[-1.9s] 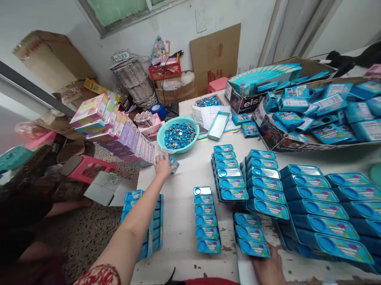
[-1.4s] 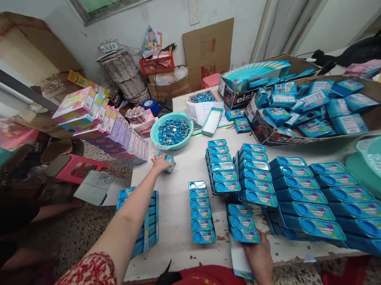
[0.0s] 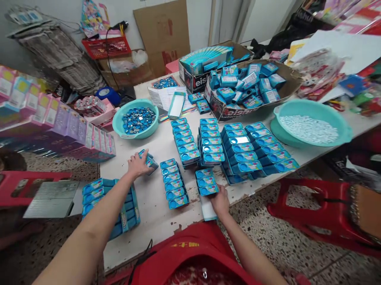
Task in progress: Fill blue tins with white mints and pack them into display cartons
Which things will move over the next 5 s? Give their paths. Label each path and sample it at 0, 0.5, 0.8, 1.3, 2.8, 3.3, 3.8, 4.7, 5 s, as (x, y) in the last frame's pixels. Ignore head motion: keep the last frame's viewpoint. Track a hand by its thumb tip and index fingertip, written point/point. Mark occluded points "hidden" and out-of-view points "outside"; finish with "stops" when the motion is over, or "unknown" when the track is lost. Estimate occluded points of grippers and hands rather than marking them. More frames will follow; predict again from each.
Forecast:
bunch of blue tins: (148, 161) (204, 211) (218, 204) (220, 202) hidden hidden hidden hidden hidden
display carton of blue tins: (207, 188) (207, 188) (206, 185) (203, 182) (174, 190) (178, 178) (172, 179) stops
empty teal display carton: (177, 105) (177, 105) (177, 105) (177, 105) (177, 105) (177, 105) (177, 105) (131, 76) (128, 100)
left hand: (154, 166)/(146, 149) (198, 221)/(191, 182) (218, 219)/(222, 190) (221, 216)/(225, 189) (169, 200)/(165, 187) (160, 178)/(175, 174) (155, 119)/(156, 116) (138, 87)/(138, 89) (130, 105)/(129, 106)
right hand: (211, 194)/(212, 183) (223, 212)/(220, 203) stops

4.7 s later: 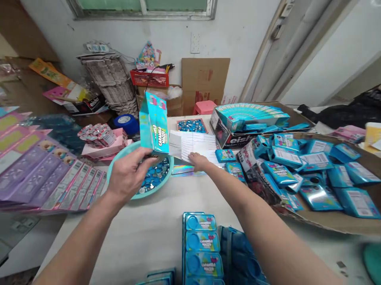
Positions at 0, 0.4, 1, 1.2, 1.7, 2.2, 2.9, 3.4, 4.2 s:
empty teal display carton: (154, 125) (140, 150) (147, 166) (186, 170) (189, 171) stops
partly used holographic sticker sheet: (192, 146) (193, 147) (194, 135) (217, 111) outside hidden hidden hidden hidden
left hand: (154, 156)/(154, 155) (134, 172)/(133, 169) (147, 190)/(143, 187) (184, 187)/(184, 190) (163, 173)/(200, 176) unknown
right hand: (194, 171)/(187, 157) (194, 172)/(188, 161) (207, 146)/(203, 147) (231, 125)/(228, 128) unknown

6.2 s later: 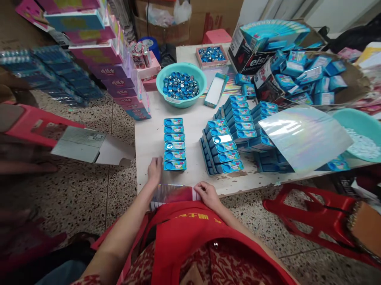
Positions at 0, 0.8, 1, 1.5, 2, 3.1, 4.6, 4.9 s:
partly used holographic sticker sheet: (174, 196) (171, 192) (172, 193) (176, 191) (171, 198) (173, 191) (169, 190) (169, 190)
holographic sticker strip: hidden hidden hidden hidden (184, 190) (172, 166) stops
holographic sticker strip: hidden hidden hidden hidden hidden hidden (179, 186) (167, 172)
left hand: (164, 157)/(167, 162) (186, 182)/(185, 188) (184, 181)/(185, 187) (183, 179)/(184, 183) (184, 190)/(186, 192) (168, 180)/(164, 170) (176, 186)/(179, 176) (169, 174)/(171, 176)
right hand: (196, 187)/(196, 191) (191, 188)/(185, 181) (191, 188)/(185, 182) (189, 189)/(189, 191) (190, 186)/(192, 189) (185, 162)/(190, 158) (189, 191)/(190, 194) (177, 171)/(179, 174)

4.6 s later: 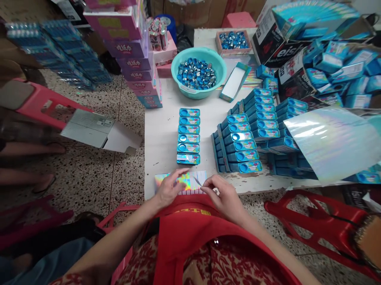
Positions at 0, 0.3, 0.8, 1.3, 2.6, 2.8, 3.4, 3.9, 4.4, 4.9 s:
holographic sticker strip: (197, 181) (188, 164) (184, 146) (188, 148) stops
holographic sticker strip: hidden hidden hidden hidden (189, 185) (187, 181) (184, 138) (187, 137) stops
left hand: (187, 180)/(190, 170) (183, 166)/(184, 169) (177, 144)/(177, 143) (173, 156)/(175, 148) (179, 171)/(181, 173) (185, 183)/(188, 176) (179, 138)/(178, 140) (180, 138)/(178, 140) (174, 163)/(173, 159) (177, 172)/(179, 174)
right hand: (204, 186)/(204, 190) (194, 164)/(195, 168) (192, 146)/(194, 147) (197, 146)/(204, 144) (193, 183)/(193, 186) (197, 182)/(199, 186) (191, 137)/(192, 141) (192, 136)/(201, 132) (208, 143)/(211, 141) (186, 176)/(183, 172)

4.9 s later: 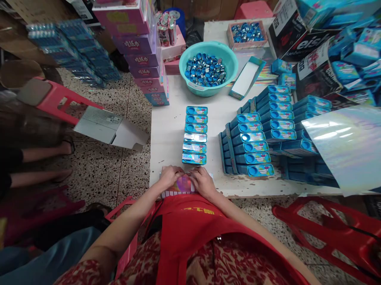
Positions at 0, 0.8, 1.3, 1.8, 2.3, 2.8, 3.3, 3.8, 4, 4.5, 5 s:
holographic sticker strip: hidden (190, 171) (192, 170) (190, 126) (194, 126) stops
holographic sticker strip: hidden hidden hidden hidden hidden hidden hidden hidden (181, 175) (189, 178) (190, 118)
left hand: (182, 172)/(184, 174) (182, 170)/(183, 173) (186, 171)/(188, 173) (183, 123)/(185, 121) (184, 136)/(185, 128) (181, 174)/(180, 176) (177, 171)/(179, 173) (177, 171)/(178, 173) (178, 170)/(179, 172) (184, 180)/(186, 181) (184, 115)/(186, 113)
right hand: (191, 176)/(188, 172) (190, 180)/(188, 183) (197, 168)/(200, 171) (198, 125)/(199, 127) (198, 124)/(208, 119) (198, 177)/(197, 174) (186, 179)/(181, 175) (185, 179)/(181, 174) (184, 177)/(183, 177) (191, 175)/(193, 179) (196, 115)/(198, 117)

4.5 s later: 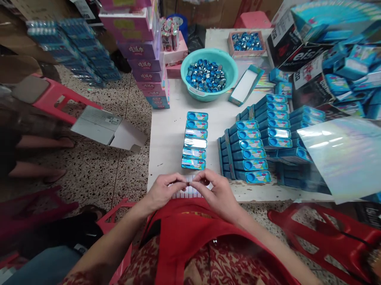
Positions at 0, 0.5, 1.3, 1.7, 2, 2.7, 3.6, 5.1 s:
partly used holographic sticker sheet: (187, 190) (187, 190) (187, 190) (187, 190) (181, 188) (178, 189) (180, 188) (183, 185)
holographic sticker strip: (189, 183) (191, 123) (194, 124) stops
holographic sticker strip: hidden hidden hidden hidden hidden (175, 181) (178, 189) (195, 115)
left hand: (184, 186)/(186, 186) (185, 120)/(187, 118) unknown
right hand: (192, 181)/(194, 185) (197, 121)/(199, 123) (198, 121)/(208, 117) (210, 169)/(212, 166) (184, 181)/(180, 177) (181, 183)/(175, 177) (182, 186)/(181, 188) (200, 114)/(211, 108)

